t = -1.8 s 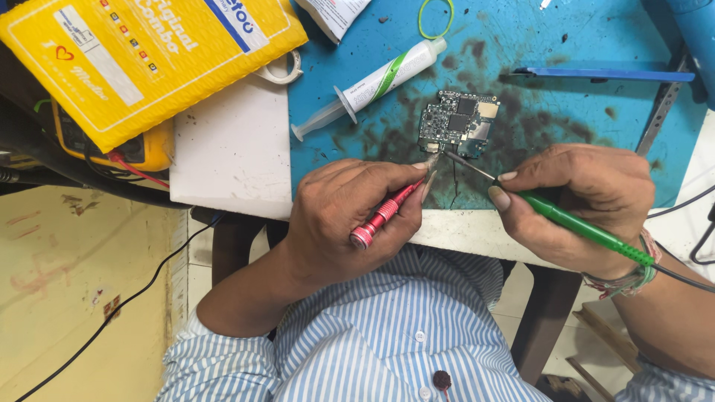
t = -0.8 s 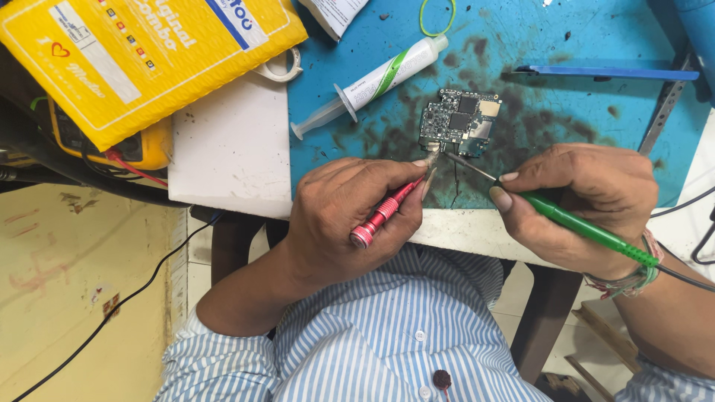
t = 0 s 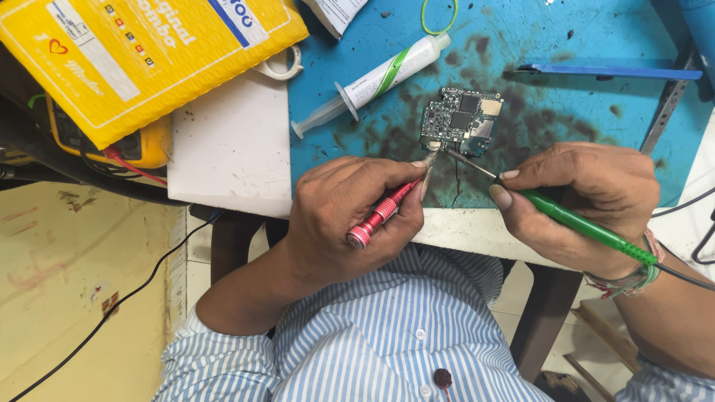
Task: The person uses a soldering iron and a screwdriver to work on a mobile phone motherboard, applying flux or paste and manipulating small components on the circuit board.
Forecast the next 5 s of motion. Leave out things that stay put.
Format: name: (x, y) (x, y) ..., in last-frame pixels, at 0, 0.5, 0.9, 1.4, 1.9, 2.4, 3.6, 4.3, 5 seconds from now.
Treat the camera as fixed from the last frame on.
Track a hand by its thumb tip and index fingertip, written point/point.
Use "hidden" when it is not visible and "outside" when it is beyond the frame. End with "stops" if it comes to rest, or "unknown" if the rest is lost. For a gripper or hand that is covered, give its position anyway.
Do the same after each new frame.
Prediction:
green soldering iron: (561, 214) (559, 213) (558, 213) (564, 209) (576, 198) (565, 212) stops
right hand: (502, 186)/(520, 177) (501, 186)/(521, 177) (502, 187)/(520, 176) (511, 178)/(529, 164) (515, 175)/(538, 161) (497, 183)/(521, 177) stops

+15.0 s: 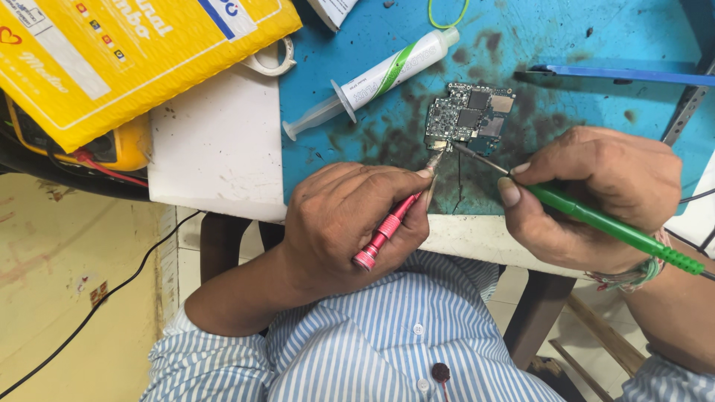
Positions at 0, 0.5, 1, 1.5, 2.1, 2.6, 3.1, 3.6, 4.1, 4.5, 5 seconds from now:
green soldering iron: (581, 212) (585, 211) (584, 212) (583, 209) (584, 210) (585, 208) (584, 207) (583, 207) (596, 203) stops
right hand: (510, 181)/(535, 169) (510, 179)/(536, 168) (510, 179)/(535, 168) (511, 178)/(537, 166) (508, 177)/(534, 166) (512, 176)/(539, 162) (511, 177)/(537, 161) (513, 178)/(537, 161) (525, 178)/(548, 162) (526, 175)/(548, 160) (521, 172)/(546, 161)

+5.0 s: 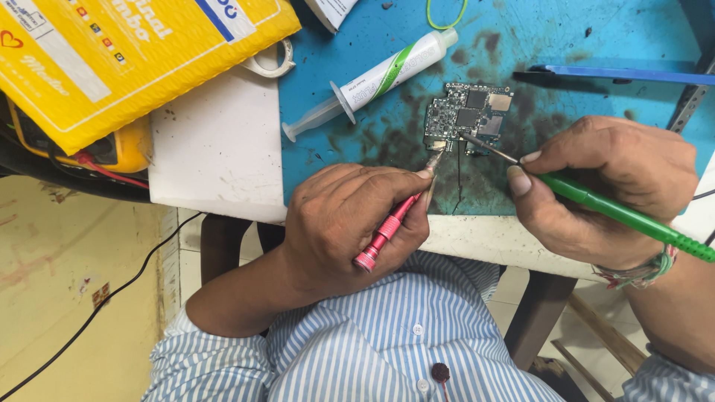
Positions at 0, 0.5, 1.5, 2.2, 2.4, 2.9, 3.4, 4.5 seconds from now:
green soldering iron: (592, 201) (592, 200) (585, 199) (578, 201) (572, 198) (577, 200) (571, 197) (570, 208)
red precision screwdriver: (391, 227) (391, 227) (388, 221) (394, 218) (394, 216) (395, 222) (394, 222) (362, 83)
left hand: (425, 204)/(420, 182) (425, 204)/(420, 183) (423, 207)/(418, 184) (425, 209)/(422, 181) (426, 203)/(422, 181) (426, 200)/(422, 178) (424, 202)/(421, 179) (427, 207)/(430, 165)
right hand: (521, 172)/(546, 160) (520, 172)/(546, 160) (518, 172)/(544, 163) (510, 176)/(531, 168) (505, 172)/(530, 162) (509, 168)/(531, 161) (504, 173)/(522, 163) (501, 185)/(521, 172)

